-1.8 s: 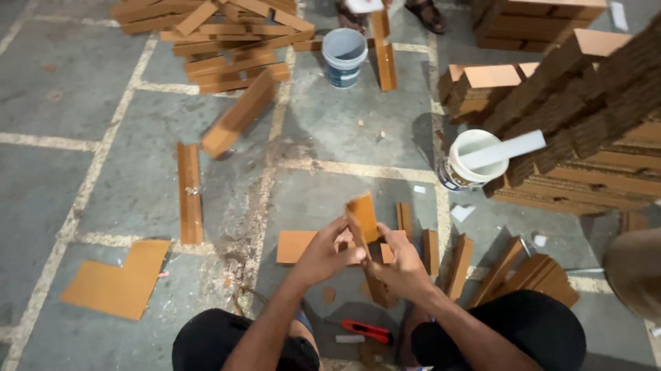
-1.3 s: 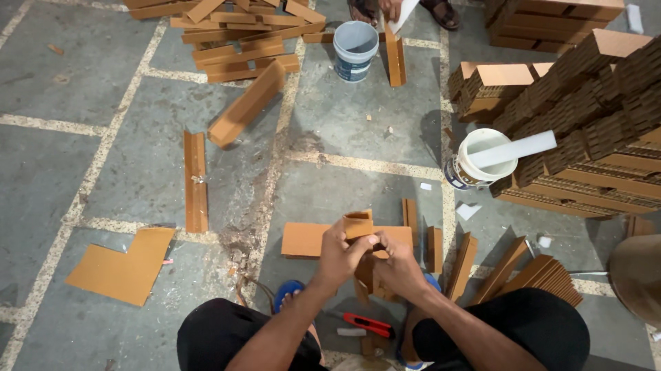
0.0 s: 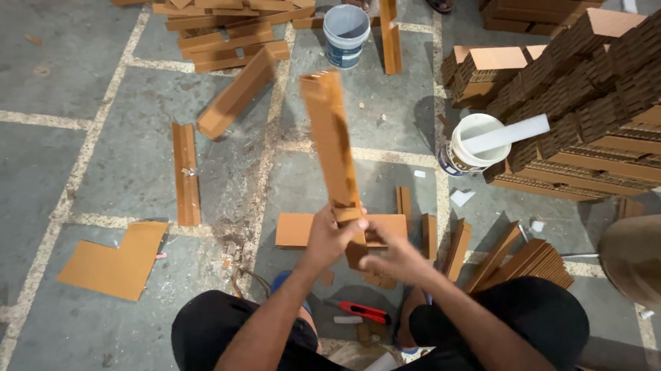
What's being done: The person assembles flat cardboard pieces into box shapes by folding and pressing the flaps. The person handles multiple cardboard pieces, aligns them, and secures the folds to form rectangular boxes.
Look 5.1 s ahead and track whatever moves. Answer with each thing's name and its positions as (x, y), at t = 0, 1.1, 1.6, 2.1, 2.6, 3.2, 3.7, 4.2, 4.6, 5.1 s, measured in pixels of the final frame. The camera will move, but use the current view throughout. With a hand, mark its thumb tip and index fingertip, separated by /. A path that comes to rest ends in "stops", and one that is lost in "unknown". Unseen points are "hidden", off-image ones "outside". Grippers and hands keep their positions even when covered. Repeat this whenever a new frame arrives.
notched brown cardboard strip: (339, 175) (353, 190) (369, 187) (352, 208) (344, 211) (346, 213) (350, 226) (355, 227) (356, 232) (354, 226)
left hand: (363, 222)/(359, 209) (358, 249)/(369, 204) (351, 220)/(343, 195) (319, 208)/(305, 185) (323, 247)/(326, 201) (321, 235)/(332, 201) (336, 250)/(332, 216) (294, 220)/(286, 216) (292, 225)/(289, 222) (347, 241)/(340, 208)
right hand: (361, 264)/(361, 225) (383, 238)/(362, 230) (385, 212)/(379, 201) (372, 218)/(371, 198) (366, 213)/(361, 194) (366, 239)/(361, 203) (370, 252)/(366, 217) (415, 212)/(421, 205) (414, 219)/(418, 211) (368, 251)/(372, 211)

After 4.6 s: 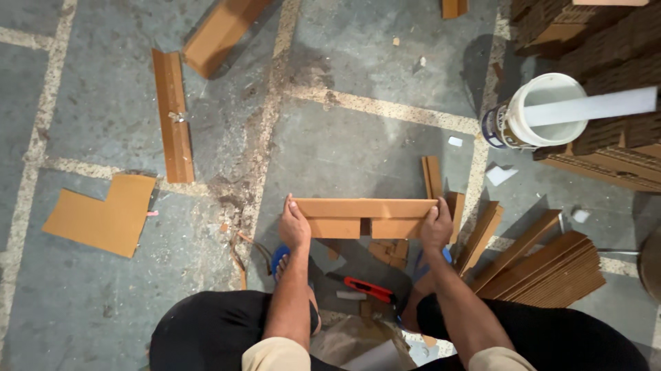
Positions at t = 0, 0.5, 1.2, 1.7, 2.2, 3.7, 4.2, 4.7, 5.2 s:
left hand: (292, 201)/(289, 193) (354, 229)/(350, 189) (346, 221)/(359, 203) (347, 226)/(362, 206) (340, 223)/(357, 205) (291, 195)/(285, 189) (362, 240)/(359, 196) (350, 220)/(359, 198) (352, 218)/(359, 197)
right hand: (434, 205)/(441, 195) (376, 239)/(387, 192) (378, 236)/(378, 201) (365, 183)/(372, 168) (386, 186)/(392, 183) (428, 199)/(430, 199) (428, 200)/(442, 191) (421, 202)/(429, 188) (362, 180)/(369, 172)

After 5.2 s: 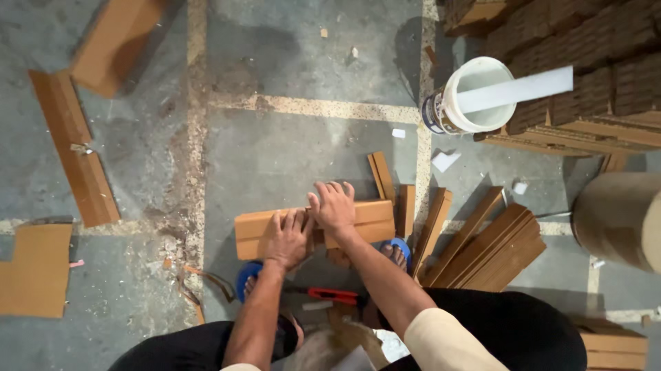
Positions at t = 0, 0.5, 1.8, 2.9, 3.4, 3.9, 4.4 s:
left hand: (308, 240)/(311, 216) (305, 244)/(314, 218) (304, 239)/(311, 212) (266, 204)/(249, 203) (275, 211)/(254, 198) (316, 237)/(322, 212) (302, 241)/(314, 218)
right hand: (311, 200)/(318, 189) (361, 201)/(367, 196) (336, 253)/(328, 213) (338, 250)/(330, 218) (339, 254)/(331, 218) (343, 254)/(332, 218) (339, 250)/(331, 219)

